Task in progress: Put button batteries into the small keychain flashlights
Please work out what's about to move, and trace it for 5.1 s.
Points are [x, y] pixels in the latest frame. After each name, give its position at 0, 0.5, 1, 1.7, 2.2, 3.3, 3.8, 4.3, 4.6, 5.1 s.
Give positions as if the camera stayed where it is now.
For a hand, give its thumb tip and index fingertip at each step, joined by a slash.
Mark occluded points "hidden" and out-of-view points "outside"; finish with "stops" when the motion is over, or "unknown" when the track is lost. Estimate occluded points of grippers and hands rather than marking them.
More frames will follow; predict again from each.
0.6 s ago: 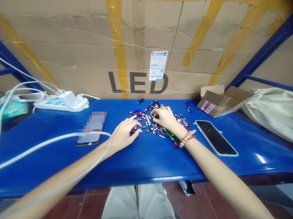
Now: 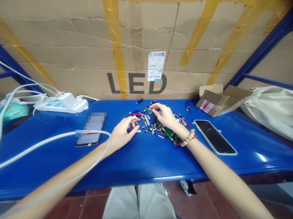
green carabiner clip: [147, 111] [137, 121] [139, 133] [138, 132] [138, 120] [136, 120] [135, 118] stops
left hand: [138, 125]/[139, 121] [133, 118]/[133, 124] [138, 122]/[135, 132] [139, 121]/[137, 128] [139, 121]/[136, 128] [137, 119]/[132, 129] [137, 120]/[137, 122] [139, 122]/[137, 119] [139, 122]/[140, 121] [137, 118]/[137, 118]
right hand: [153, 111]/[150, 109] [140, 123]/[137, 117] [139, 131]/[139, 135] [136, 129]/[136, 136] [137, 124]/[137, 123] [138, 129]/[139, 127] [140, 123]/[136, 121] [140, 120]/[135, 123] [141, 120]/[134, 115] [142, 121]/[135, 116]

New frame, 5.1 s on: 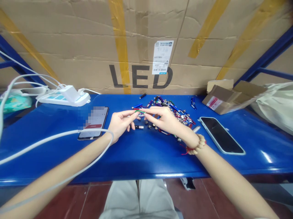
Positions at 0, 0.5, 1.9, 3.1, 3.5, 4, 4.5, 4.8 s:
black keychain flashlight: [139, 127] [139, 127] [139, 127] [137, 121] [136, 120] [139, 124] [137, 122] [133, 119]
left hand: [140, 113]/[140, 113] [140, 115]/[141, 117] [141, 116]/[145, 115] [142, 119]/[143, 118] [141, 120]/[144, 121] [141, 126]/[146, 124] [142, 121]/[145, 124] [139, 119]/[141, 118]
right hand: [145, 116]/[138, 110] [141, 120]/[141, 116] [139, 119]/[135, 117] [144, 116]/[143, 113] [144, 117]/[143, 115] [145, 124]/[147, 130] [144, 117]/[147, 127] [150, 112]/[156, 122]

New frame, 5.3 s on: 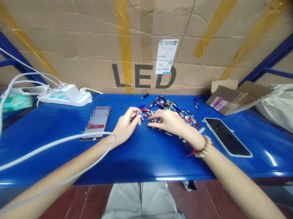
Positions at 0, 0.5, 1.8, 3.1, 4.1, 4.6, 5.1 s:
black keychain flashlight: [135, 117] [135, 120] [145, 128] [132, 115] hidden hidden hidden
purple carabiner clip: hidden hidden hidden [146, 120] [146, 117] [144, 115] [145, 111]
left hand: [141, 116]/[141, 115] [144, 118]/[144, 115] [146, 128]/[150, 128] [138, 113]/[138, 114] [147, 117]/[146, 118] [142, 112]/[145, 113] [143, 115]/[145, 114]
right hand: [150, 123]/[149, 120] [150, 120]/[151, 117] [148, 127]/[155, 137] [147, 123]/[144, 123] [146, 120]/[146, 111] [147, 117]/[144, 112] [148, 114]/[145, 110]

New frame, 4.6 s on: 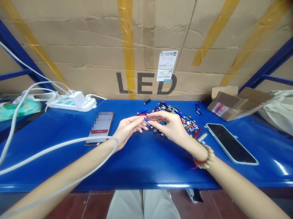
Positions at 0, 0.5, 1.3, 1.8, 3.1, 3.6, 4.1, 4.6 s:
purple carabiner clip: [147, 120] [147, 117] [146, 124] [148, 124] [147, 120] [147, 119] [144, 124] [146, 128]
left hand: [145, 118]/[147, 118] [146, 121]/[148, 120] [147, 123]/[146, 128] [147, 123]/[147, 126] [147, 122]/[144, 119] [146, 121]/[143, 118] [144, 125]/[146, 123] [143, 129]/[148, 128]
right hand: [150, 122]/[146, 117] [151, 119]/[147, 116] [149, 129]/[145, 124] [150, 126]/[146, 126] [148, 124]/[149, 122] [148, 122]/[146, 120] [146, 129]/[143, 128] [145, 131]/[148, 138]

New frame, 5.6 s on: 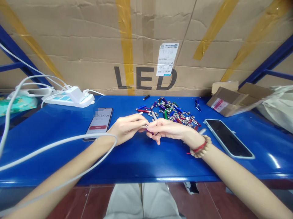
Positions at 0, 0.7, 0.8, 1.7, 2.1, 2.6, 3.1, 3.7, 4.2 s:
purple carabiner clip: [147, 126] [145, 124] [145, 124] [146, 121] [146, 121] [145, 120] [146, 116] stops
left hand: [143, 125]/[150, 128] [144, 124]/[150, 126] [144, 124]/[151, 126] [145, 124]/[147, 120] [145, 124]/[149, 122] [146, 126]/[146, 127] [149, 122]/[144, 120] [148, 121]/[146, 118] [147, 123]/[146, 120]
right hand: [148, 131]/[147, 136] [147, 126]/[151, 135] [147, 126]/[151, 135] [148, 123]/[144, 125] [147, 123]/[144, 123] [147, 123]/[146, 124] [150, 118]/[144, 110] [151, 118]/[142, 113] [151, 116]/[141, 113]

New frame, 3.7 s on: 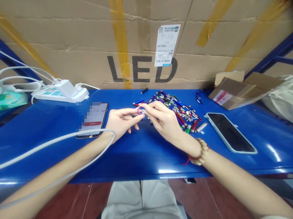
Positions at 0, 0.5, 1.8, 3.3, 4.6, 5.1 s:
purple carabiner clip: [141, 111] [140, 111] [141, 109] [141, 116] [156, 98] hidden
left hand: [144, 116]/[142, 112] [143, 118]/[142, 115] [145, 114]/[144, 120] [139, 114]/[135, 123] [144, 121]/[142, 123] [142, 119]/[140, 118]
right hand: [147, 112]/[138, 107] [147, 110]/[136, 108] [145, 110]/[138, 106] [142, 120]/[145, 124] [156, 102]/[158, 106] [173, 103]/[172, 105]

